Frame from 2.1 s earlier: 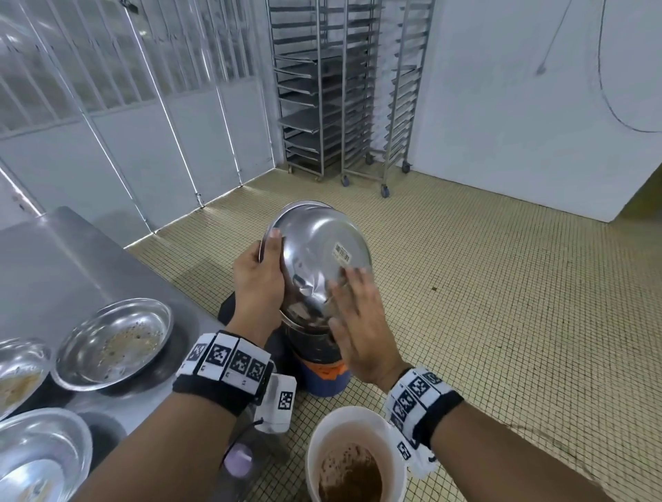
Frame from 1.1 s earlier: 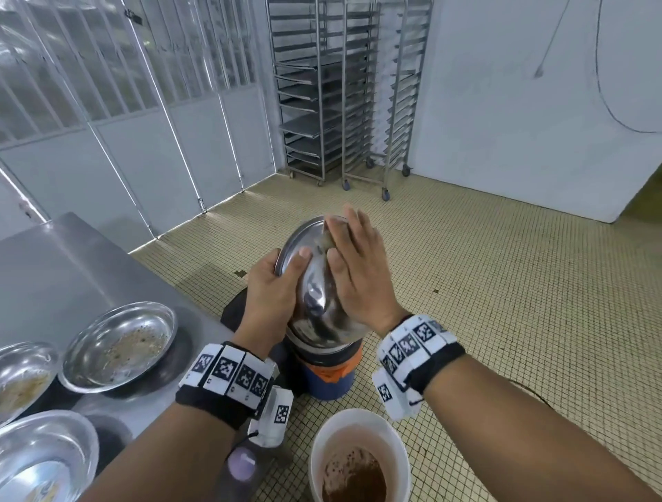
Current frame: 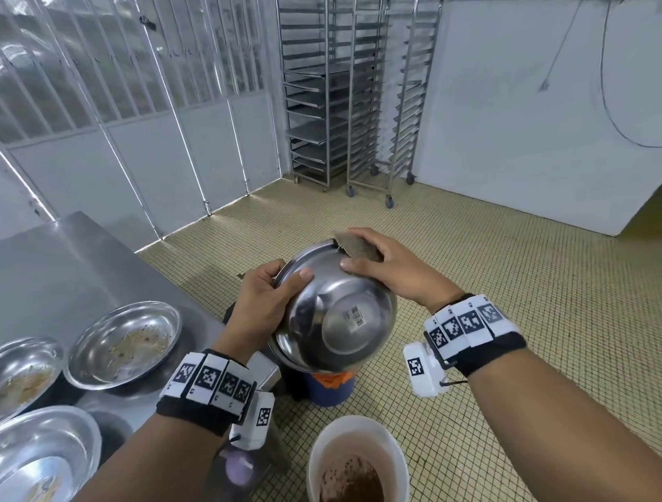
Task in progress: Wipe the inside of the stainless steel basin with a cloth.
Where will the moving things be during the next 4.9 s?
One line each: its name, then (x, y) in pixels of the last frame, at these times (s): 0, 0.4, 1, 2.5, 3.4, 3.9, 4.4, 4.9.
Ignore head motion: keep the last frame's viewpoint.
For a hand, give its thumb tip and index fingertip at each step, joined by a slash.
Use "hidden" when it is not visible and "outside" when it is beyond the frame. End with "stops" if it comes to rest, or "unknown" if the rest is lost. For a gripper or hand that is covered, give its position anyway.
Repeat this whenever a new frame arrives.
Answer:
stainless steel basin: (333, 306) (339, 312) (334, 318) (346, 301) (346, 296) (355, 295) (361, 314) (364, 315)
grey-brown cloth: (357, 246) (370, 263) (370, 278) (403, 284) (408, 290) (415, 286) (405, 284) (417, 295)
left hand: (305, 270)/(304, 281) (309, 268)/(299, 285) (308, 255)/(296, 284) (308, 241)/(305, 272) (305, 237)/(306, 262) (313, 237)/(315, 266) (333, 249)/(331, 276) (327, 256)/(330, 276)
right hand: (338, 257)/(337, 233) (357, 239)/(352, 244) (363, 252)/(352, 235) (394, 245)/(390, 269) (407, 249)/(390, 269) (411, 244)/(400, 270) (393, 246)/(390, 268) (408, 255)/(403, 280)

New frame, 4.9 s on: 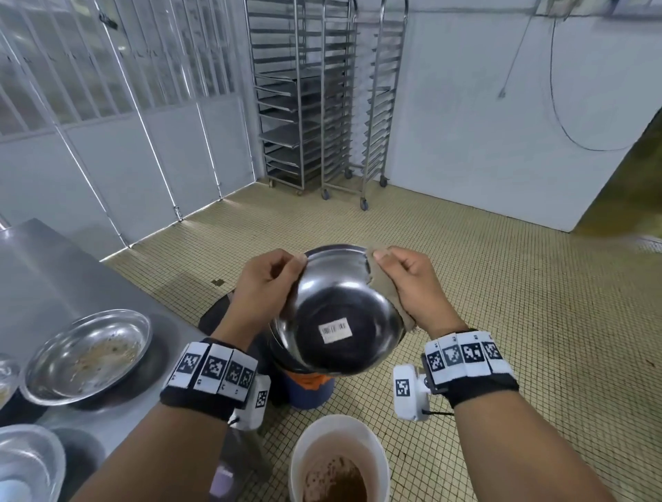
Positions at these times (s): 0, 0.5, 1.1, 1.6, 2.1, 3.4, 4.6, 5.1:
stainless steel basin: (337, 309) (330, 315) (328, 279) (333, 265) (320, 270) (325, 295) (329, 296) (321, 291)
grey-brown cloth: (387, 288) (371, 289) (388, 277) (394, 268) (380, 265) (364, 269) stops
left hand: (299, 253)/(303, 273) (307, 253)/(307, 273) (281, 228)/(285, 250) (276, 227)/(287, 250) (279, 213)/(280, 238) (303, 231)/(298, 254) (296, 240)/(297, 260) (291, 233)/(292, 255)
right hand: (378, 249)/(374, 274) (359, 252)/(362, 278) (382, 238)/(364, 257) (389, 227)/(374, 241) (370, 224)/(360, 249) (353, 237)/(356, 262) (353, 235)/(351, 256) (353, 233)/(354, 256)

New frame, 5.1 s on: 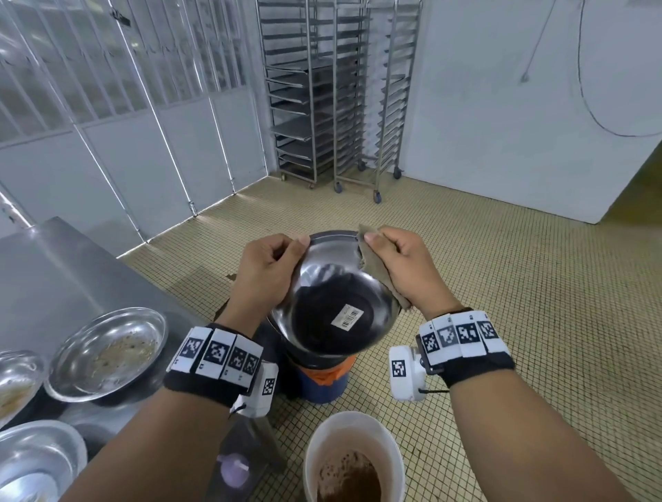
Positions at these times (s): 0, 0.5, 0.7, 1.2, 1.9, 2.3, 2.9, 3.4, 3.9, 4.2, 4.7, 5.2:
stainless steel basin: (335, 294) (336, 282) (337, 279) (337, 291) (335, 275) (339, 279) (343, 300) (351, 308) (352, 311) (348, 296) (349, 294) (360, 303)
grey-brown cloth: (378, 267) (392, 267) (400, 270) (389, 271) (397, 267) (397, 267) (400, 284) (398, 286) (404, 290) (412, 290) (412, 289) (396, 290)
left hand: (303, 234)/(304, 256) (289, 227)/(293, 251) (283, 233)/(290, 258) (299, 231)/(302, 255) (279, 229)/(285, 255) (283, 234)/(288, 259) (305, 241)/(309, 263) (310, 253)/(314, 270) (317, 252)/(318, 274) (298, 242)/(301, 269) (295, 245)/(300, 272) (311, 250)/(310, 255)
right hand: (368, 232)/(369, 257) (382, 227)/(374, 249) (390, 228)/(379, 252) (379, 230)/(375, 258) (391, 229)/(380, 251) (389, 229)/(378, 250) (387, 244)/(381, 269) (386, 248)/(384, 274) (394, 251)/(391, 277) (404, 249)/(398, 279) (407, 247)/(397, 278) (394, 253)/(402, 283)

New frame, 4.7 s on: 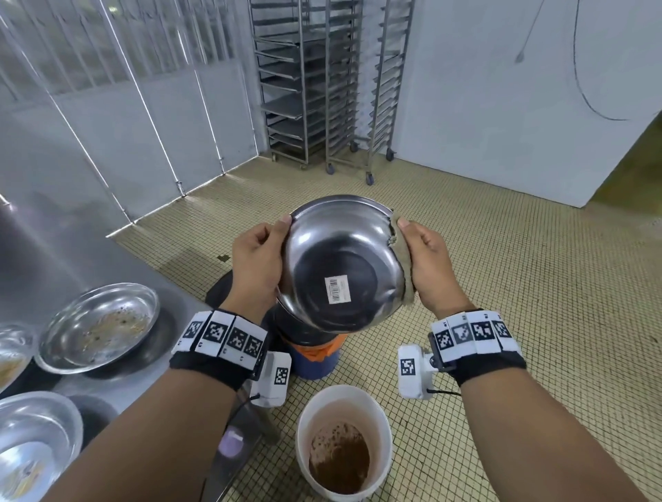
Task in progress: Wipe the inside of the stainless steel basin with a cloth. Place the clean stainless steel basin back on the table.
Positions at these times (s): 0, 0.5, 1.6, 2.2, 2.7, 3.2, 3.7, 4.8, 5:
stainless steel basin: (341, 264) (352, 273) (352, 287) (339, 312) (315, 365) (158, 445) outside outside outside
grey-brown cloth: (403, 259) (388, 261) (414, 257) (396, 286) (357, 316) (212, 364) outside outside outside
left hand: (288, 215)/(292, 242) (304, 220)/(302, 226) (294, 283)/(294, 270) (292, 304)/(296, 284) (265, 366)/(264, 353) (65, 485)/(60, 471) outside outside outside
right hand: (399, 218)/(388, 248) (386, 224)/(393, 254) (396, 259)/(409, 267) (386, 280)/(385, 292) (350, 319)/(351, 327) (196, 374)/(204, 372) outside outside outside

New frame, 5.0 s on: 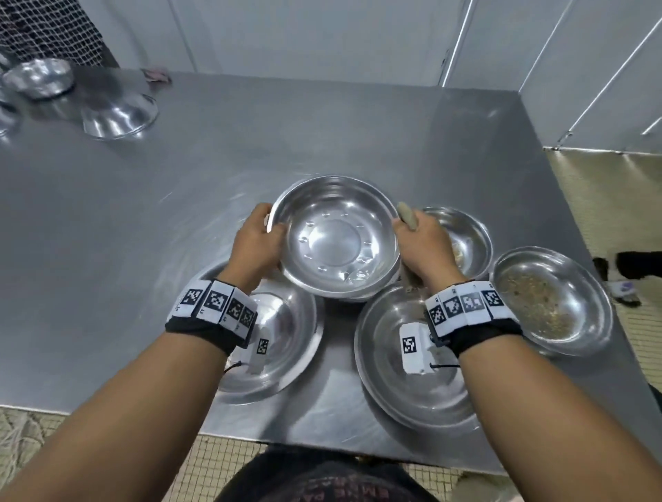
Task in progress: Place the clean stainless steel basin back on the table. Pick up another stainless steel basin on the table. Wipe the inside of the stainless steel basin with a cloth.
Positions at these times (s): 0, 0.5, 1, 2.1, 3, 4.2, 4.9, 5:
stainless steel basin: (335, 237) (293, 194) (278, 214) (272, 215) (272, 215) hidden hidden hidden
grey-brown cloth: (408, 216) (347, 180) (322, 193) (595, 292) (653, 331) outside outside outside
stainless steel basin: (550, 300) (550, 300) (550, 300) (539, 296) (550, 307) outside outside outside
left hand: (282, 222)/(285, 217) (248, 193)/(253, 183) (236, 214)/(238, 202) (468, 264)/(465, 258) (541, 280)/(538, 272) outside outside outside
right hand: (399, 216)/(394, 230) (342, 181)/(340, 189) (320, 200)/(323, 206) (582, 293)/(573, 303) (643, 333)/(640, 326) outside outside outside

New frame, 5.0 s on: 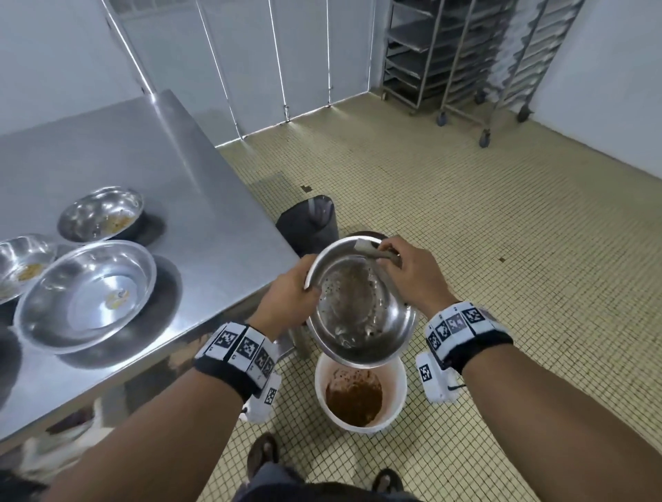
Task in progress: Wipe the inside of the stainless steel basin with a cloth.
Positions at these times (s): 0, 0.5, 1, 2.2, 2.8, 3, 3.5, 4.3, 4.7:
grey-brown cloth: (372, 252) (354, 285) (342, 249) (356, 258) (363, 291) (366, 288) (351, 299) (349, 292) (346, 301)
stainless steel basin: (360, 301) (348, 287) (359, 281) (353, 269) (349, 273) (350, 274) (341, 270) (347, 261) (339, 256)
left hand: (322, 279)/(329, 261) (313, 257)/(325, 236) (325, 249)/(337, 231) (316, 236)/(333, 216) (312, 242)/(332, 221) (311, 242)/(331, 221) (301, 237)/(319, 217) (308, 237)/(323, 212) (299, 229)/(316, 206)
right hand: (379, 257)/(377, 252) (367, 282)/(359, 277) (358, 255)/(352, 249) (364, 266)/(356, 265) (358, 297)/(364, 290) (375, 280)/(368, 274) (358, 308)/(350, 296) (350, 303)/(345, 288) (349, 305)/(339, 298)

